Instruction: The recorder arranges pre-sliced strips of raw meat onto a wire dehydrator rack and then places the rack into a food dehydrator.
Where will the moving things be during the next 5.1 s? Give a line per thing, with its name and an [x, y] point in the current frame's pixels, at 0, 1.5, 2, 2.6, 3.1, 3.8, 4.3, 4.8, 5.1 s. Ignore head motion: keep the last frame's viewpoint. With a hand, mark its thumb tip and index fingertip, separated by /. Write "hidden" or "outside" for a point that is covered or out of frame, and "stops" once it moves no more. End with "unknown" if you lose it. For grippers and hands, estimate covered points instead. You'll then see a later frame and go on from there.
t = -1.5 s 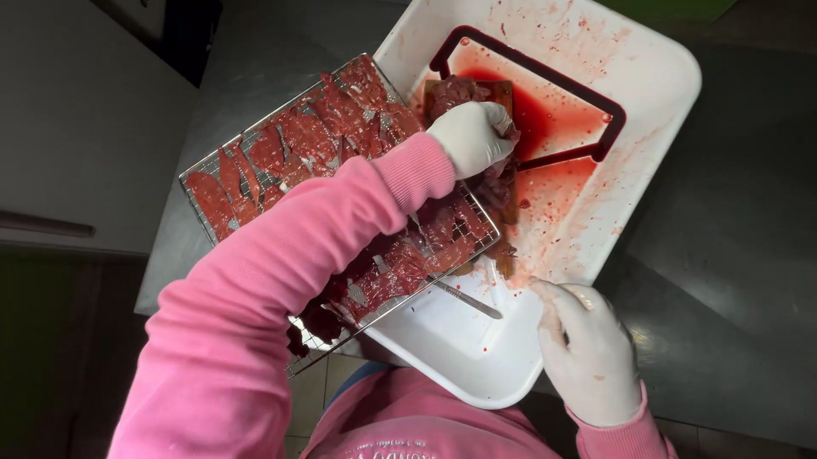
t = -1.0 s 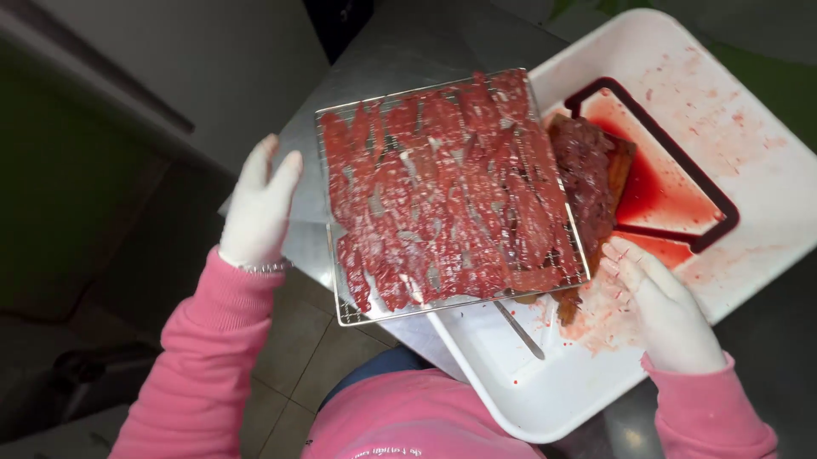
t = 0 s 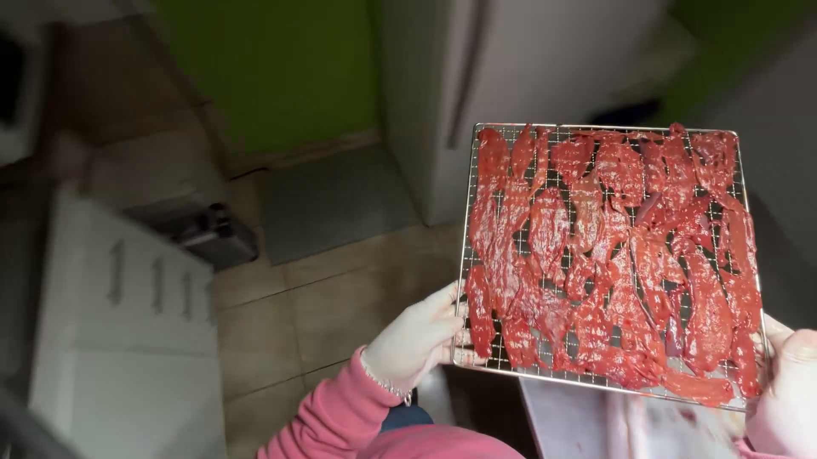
wire rack full of meat strips: [608, 261] [102, 237] [63, 223] [44, 230] [17, 223] [19, 238] outside stops
bare square wire rack: hidden hidden hidden hidden hidden hidden [81, 238] [86, 227] [111, 245]
left hand: [466, 316]/[486, 283] [146, 315]/[121, 312] [134, 292]/[115, 301] [112, 303]/[100, 314] [90, 236]/[92, 248] [88, 269]/[87, 267] [120, 274]/[120, 269] [122, 283]/[119, 285] [174, 295]/[165, 295]
right hand: [795, 323]/[722, 302] [151, 158]/[181, 177] [101, 148]/[110, 165] [73, 161]/[87, 185] [51, 144]/[65, 168] [74, 211]/[76, 221] [65, 212]/[68, 218] [141, 184]/[148, 194] [132, 162]/[138, 179]

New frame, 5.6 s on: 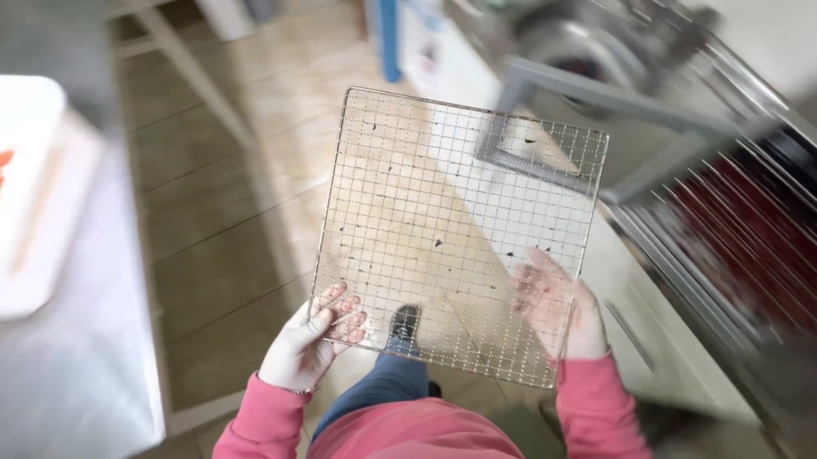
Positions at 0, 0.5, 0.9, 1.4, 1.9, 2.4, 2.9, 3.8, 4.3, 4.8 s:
bare square wire rack: [457, 232] [46, 245] outside outside outside outside outside outside outside outside
left hand: [326, 311]/[344, 288] outside outside outside outside outside outside outside outside outside
right hand: [579, 282]/[534, 258] [160, 202]/[155, 138] outside outside outside outside outside outside outside outside

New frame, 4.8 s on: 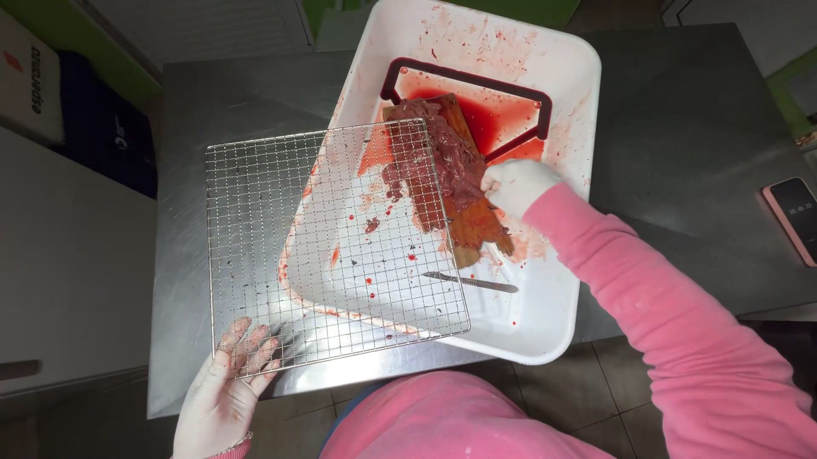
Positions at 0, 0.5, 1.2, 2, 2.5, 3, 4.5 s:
wide raw meat strip: hidden [472, 194] [471, 206] [313, 234] [250, 232] [228, 207] [228, 207]
left hand: [220, 352]/[243, 326] [199, 356]/[189, 334] [464, 216]/[463, 198] [299, 257]/[301, 210] [263, 288]/[257, 252] [248, 304]/[240, 267] [356, 309]/[350, 262]
right hand: [492, 191]/[488, 186] [478, 202]/[484, 189] [500, 189]/[480, 179] [337, 183]/[330, 177] [247, 184]/[234, 181] [241, 149]/[222, 141] [480, 170]/[482, 163]

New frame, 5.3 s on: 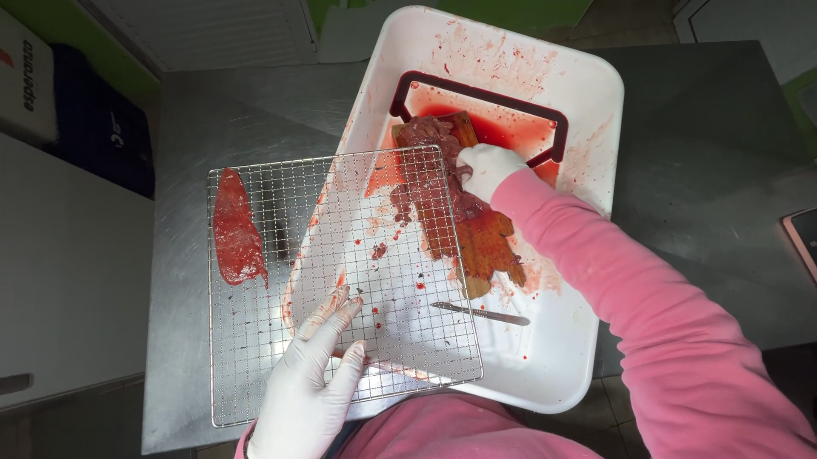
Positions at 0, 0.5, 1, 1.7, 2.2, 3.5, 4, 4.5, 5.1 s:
small narrow raw meat strip: hidden [477, 142] [389, 165] [214, 231] [190, 236] [213, 225] [210, 214] stops
left hand: [361, 353]/[356, 303] [356, 354]/[351, 304] [331, 353]/[326, 311] [241, 369]/[215, 342] [235, 366]/[208, 338] [233, 368]/[208, 345] [242, 361]/[221, 325] [279, 354]/[261, 310] [281, 352]/[259, 311]
right hand: [464, 179]/[463, 166] [479, 139]/[472, 138] [425, 161]/[408, 153] [267, 194]/[251, 180] [265, 202]/[255, 194] [271, 186]/[272, 174] [409, 103]/[401, 103] [468, 215]/[452, 203] [462, 200]/[464, 184]

